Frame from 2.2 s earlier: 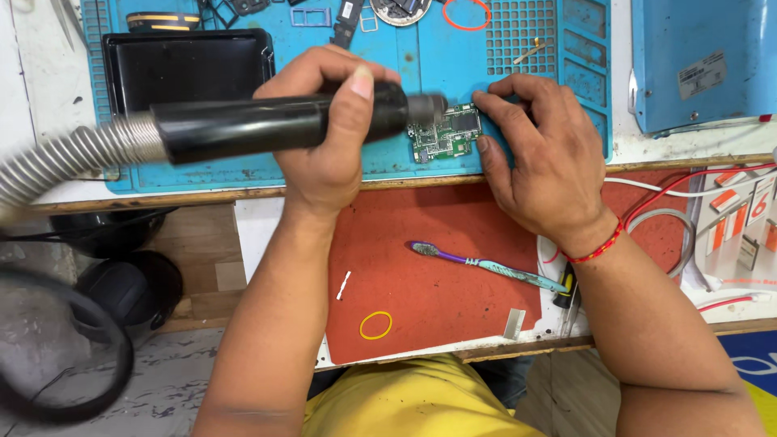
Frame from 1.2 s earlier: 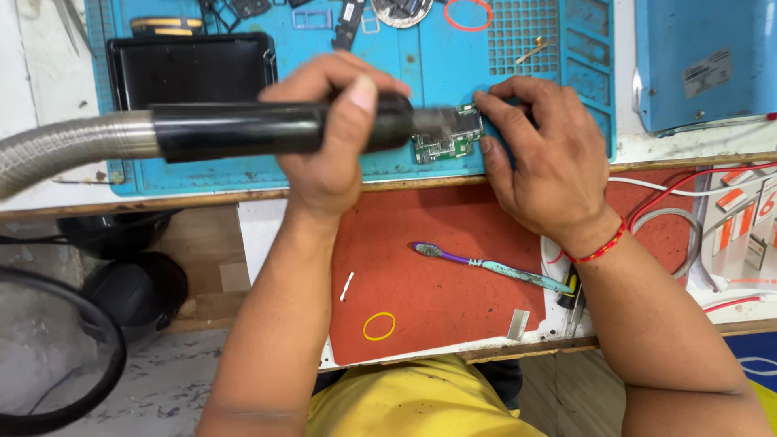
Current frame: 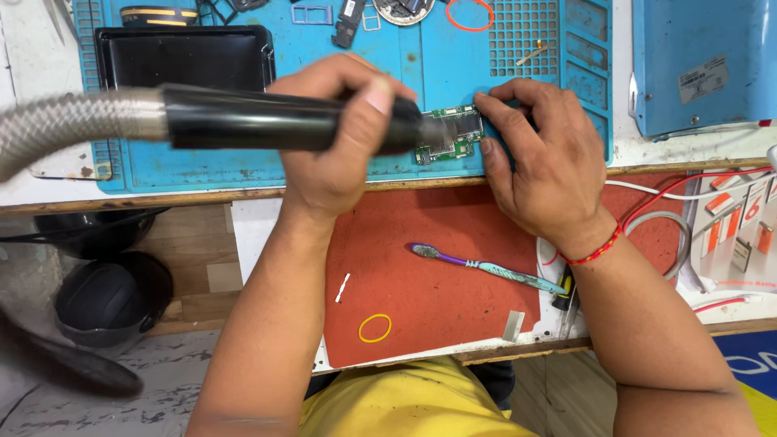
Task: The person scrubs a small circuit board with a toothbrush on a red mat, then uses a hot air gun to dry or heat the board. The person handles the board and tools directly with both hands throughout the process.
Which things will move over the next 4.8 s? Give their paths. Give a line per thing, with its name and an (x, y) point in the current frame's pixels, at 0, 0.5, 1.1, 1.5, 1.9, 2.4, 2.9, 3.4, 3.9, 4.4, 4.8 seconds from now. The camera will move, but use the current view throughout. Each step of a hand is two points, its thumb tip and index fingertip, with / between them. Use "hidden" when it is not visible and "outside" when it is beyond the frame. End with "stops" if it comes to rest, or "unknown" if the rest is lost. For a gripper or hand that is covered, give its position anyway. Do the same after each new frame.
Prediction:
black hot air gun with hose: (295, 123) (317, 128) (297, 120) (294, 122) (306, 116) (309, 129) (304, 121) (320, 131) (315, 117) (324, 130) (302, 120)
small green circuit board: (448, 135) (453, 129) (450, 132) (449, 133) (451, 133) (452, 132) (451, 136) (454, 133) (461, 124) (458, 135) (442, 121)
left hand: (386, 89)/(396, 103) (390, 95)/(398, 115) (388, 88)/(400, 102) (382, 90)/(395, 102) (384, 77)/(393, 89) (391, 93)/(403, 103) (380, 80)/(394, 91) (402, 105)/(410, 102) (388, 88)/(399, 84) (404, 95)/(413, 95) (375, 76)/(389, 78)
right hand: (488, 143)/(484, 105) (490, 139)/(486, 100) (489, 138)/(485, 103) (487, 137)/(485, 102) (489, 137)/(484, 101) (490, 138)/(489, 101) (492, 145)/(487, 107) (494, 142)/(491, 103) (502, 130)/(499, 84) (498, 144)/(496, 96) (483, 130)/(477, 85)

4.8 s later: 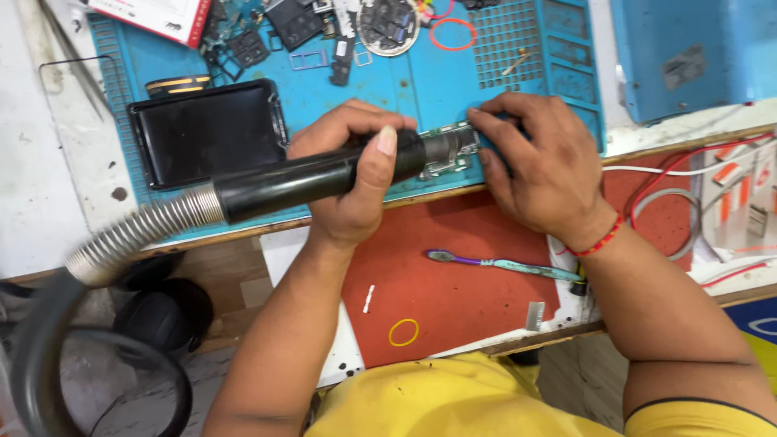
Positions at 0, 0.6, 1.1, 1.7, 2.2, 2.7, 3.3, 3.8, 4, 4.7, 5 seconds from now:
black hot air gun with hose: (328, 176) (328, 170) (326, 188) (328, 200) (320, 197) (316, 194) (332, 197) (320, 197) (317, 197) (322, 200) (343, 204)
left hand: (387, 133)/(397, 127) (383, 137)/(389, 137) (380, 145)/(379, 135) (382, 158)/(383, 144) (385, 152)/(382, 144) (379, 153)/(377, 145) (385, 152)/(381, 141) (389, 153)/(382, 140) (378, 149)/(372, 134) (385, 154)/(382, 148) (395, 161)/(393, 149)

